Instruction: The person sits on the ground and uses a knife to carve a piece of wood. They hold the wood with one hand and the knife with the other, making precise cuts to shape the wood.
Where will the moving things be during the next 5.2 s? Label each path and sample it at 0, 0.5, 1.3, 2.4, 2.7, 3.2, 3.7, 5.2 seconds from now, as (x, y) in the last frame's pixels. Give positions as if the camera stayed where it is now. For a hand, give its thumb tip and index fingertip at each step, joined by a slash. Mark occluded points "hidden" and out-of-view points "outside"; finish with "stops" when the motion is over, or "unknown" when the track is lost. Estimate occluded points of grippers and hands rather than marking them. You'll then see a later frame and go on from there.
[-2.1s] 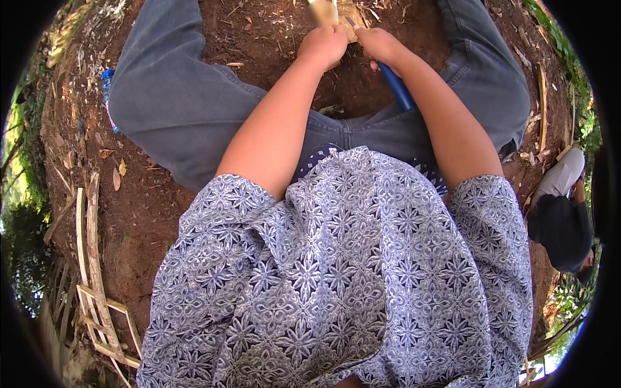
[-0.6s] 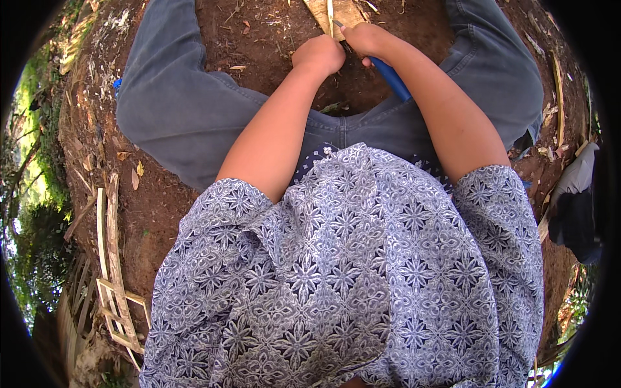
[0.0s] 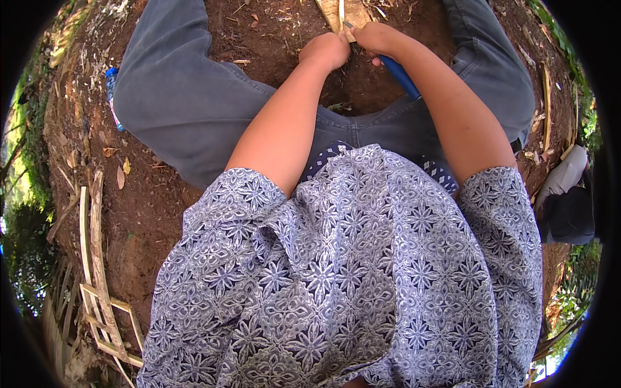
blue-handled knife: (386, 61) (368, 67) (409, 28) (365, 75) (361, 64) (402, 68) (377, 72) (369, 54)
thin pale wooden stick: (342, 16) (341, 15) (356, 13) (349, 16) (348, 7) (353, 16) (353, 16) (351, 24)
left hand: (340, 34)/(333, 47) (347, 54)/(340, 48) (349, 38)/(339, 51) (350, 49)/(341, 52) (347, 42)/(338, 49) (348, 41)/(337, 53) (345, 52)/(337, 55) (352, 53)/(340, 61)
right hand: (348, 27)/(364, 50) (345, 40)/(348, 51) outside/(387, 10) (350, 31)/(350, 53) (345, 19)/(348, 42) (370, 24)/(378, 46) (353, 32)/(356, 52) (379, 8)/(376, 26)

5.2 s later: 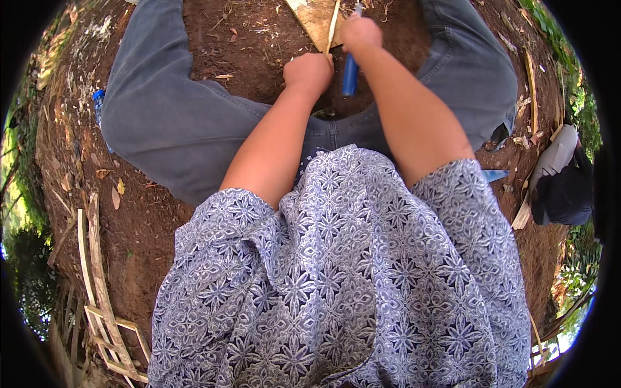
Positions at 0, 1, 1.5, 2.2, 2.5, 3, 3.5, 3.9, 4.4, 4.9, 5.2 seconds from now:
blue-handled knife: (351, 58) (362, 82) (351, 63) (367, 84) (358, 82) (381, 57) (410, 64) (508, 195) (543, 74) hidden outside
thin pale wooden stick: (332, 29) (335, 28) (335, 31) (335, 31) (329, 25) (340, 28) outside (269, 229) hidden hidden outside
left hand: (334, 58)/(323, 67) (330, 54)/(318, 61) (335, 61)/(323, 68) (335, 62)/(325, 70) (335, 62)/(324, 71) (346, 52)/(343, 68) (303, 30)/(349, 44) (299, 286)/(355, 242) unknown
right hand: (359, 11)/(357, 30) (336, 40)/(342, 62) (352, 20)/(352, 35) (341, 44)/(346, 65) (333, 40)/(343, 54) (368, 14)/(361, 34) (429, 9)/(395, 28) (570, 164)/(538, 159) unknown

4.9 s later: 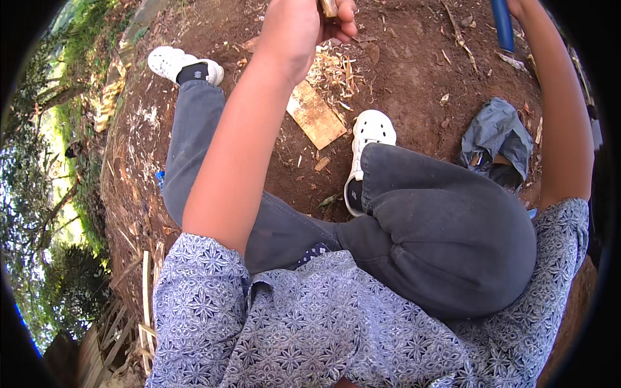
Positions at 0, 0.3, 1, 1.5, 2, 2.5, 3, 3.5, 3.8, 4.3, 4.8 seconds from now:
blue-handled knife: (500, 10) (406, 11) (370, 88) (355, 143) (353, 153) (349, 161) (361, 127) (356, 154) (349, 156) (357, 122) (351, 156)
thin pale wooden stick: (328, 6) (296, 36) (311, 100) (309, 107) (313, 105) (312, 106) (320, 107) (313, 106) stops
left hand: outside (303, 48)/(323, 49) (320, 121)/(325, 124) (317, 132)/(322, 135) (328, 135)/(328, 134) (330, 135)/(327, 139) (327, 130)/(329, 137) (323, 126)/(326, 135) (328, 131)/(328, 137) (325, 133)/(327, 138) (332, 133)/(330, 137)

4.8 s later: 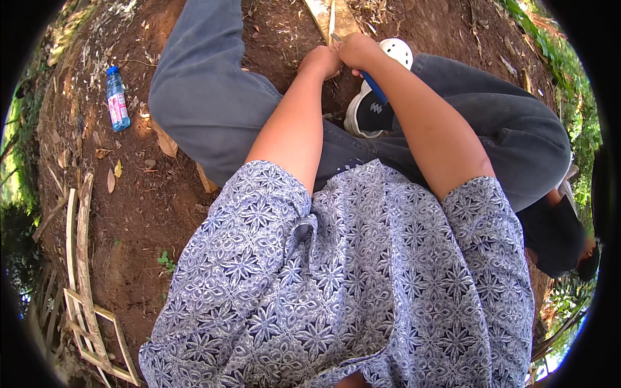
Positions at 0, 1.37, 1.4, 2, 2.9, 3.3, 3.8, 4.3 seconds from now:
blue-handled knife: (365, 76) (375, 67) (374, 69) (356, 86) (364, 75) (351, 66) (365, 80) (355, 92)
left hand: (344, 53)/(334, 60) (332, 45)/(327, 56) (332, 45)/(327, 56) (339, 55)/(330, 56) (339, 55)/(327, 59) (340, 57)/(328, 63) (340, 52)/(331, 62) (339, 61)/(327, 61)
right hand: (336, 47)/(347, 63) (350, 34)/(351, 44) (345, 39)/(347, 50) (337, 42)/(340, 47) (342, 46)/(348, 60) (340, 29)/(342, 34) (340, 45)/(346, 62) (338, 44)/(340, 44)

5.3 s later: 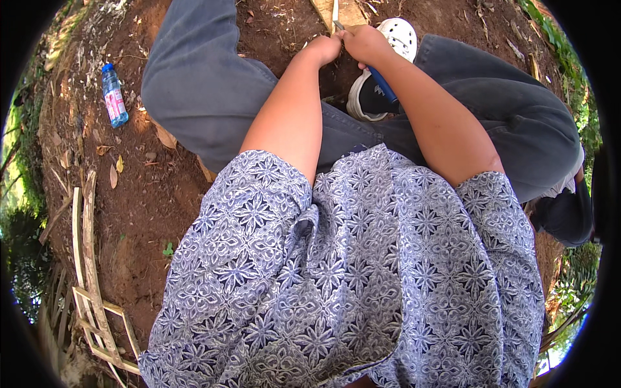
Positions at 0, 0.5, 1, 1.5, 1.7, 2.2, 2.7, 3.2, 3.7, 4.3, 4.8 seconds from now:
blue-handled knife: (373, 71) (362, 79) (378, 63) (359, 86) (367, 62) (372, 67) (356, 73) (372, 60) (358, 69) (373, 56) (364, 75)
thin pale wooden stick: (336, 15) (334, 12) (339, 17) (336, 16) (345, 22) (339, 17) (340, 16) (333, 18) (337, 14) stops
left hand: (337, 35)/(331, 47) (339, 30)/(335, 51) (342, 38)/(338, 55) (339, 47)/(331, 55) (348, 48)/(344, 57) (339, 43)/(335, 56) (341, 53)/(333, 50) (335, 40)/(328, 54) (344, 53)/(335, 47) (339, 40)/(337, 60) (343, 54)/(335, 52)
right hand: (342, 33)/(349, 50) (338, 28)/(342, 33) (345, 29)/(355, 44) (336, 42)/(340, 42) (357, 19)/(360, 25) (345, 32)/(347, 42) (341, 39)/(340, 47) (347, 23)/(349, 32) (340, 34)/(340, 42) (348, 21)/(348, 30) (342, 31)/(345, 42)

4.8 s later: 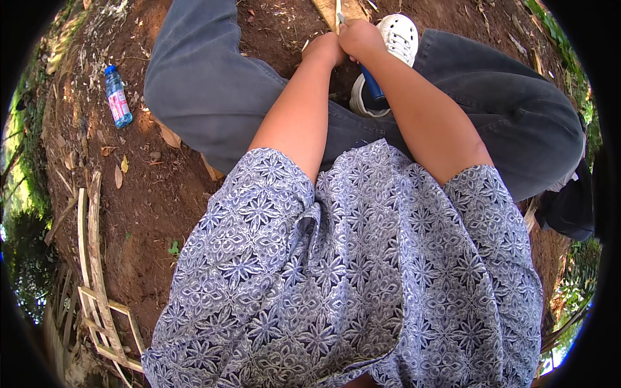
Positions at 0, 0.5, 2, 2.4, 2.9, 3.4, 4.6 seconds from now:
blue-handled knife: (366, 71) (377, 45) (382, 26) (377, 67) (364, 77) (382, 58) (380, 65)
left hand: (344, 50)/(336, 48) (346, 39)/(340, 56) (355, 42)/(347, 63) (350, 34)/(341, 56) (349, 44)/(342, 59) (350, 34)/(341, 53) (351, 35)/(345, 55)
right hand: (343, 28)/(346, 39) (350, 8)/(348, 11) outside (349, 36)/(353, 50) (342, 32)/(344, 36) (352, 25)/(354, 32) (349, 33)/(359, 48)

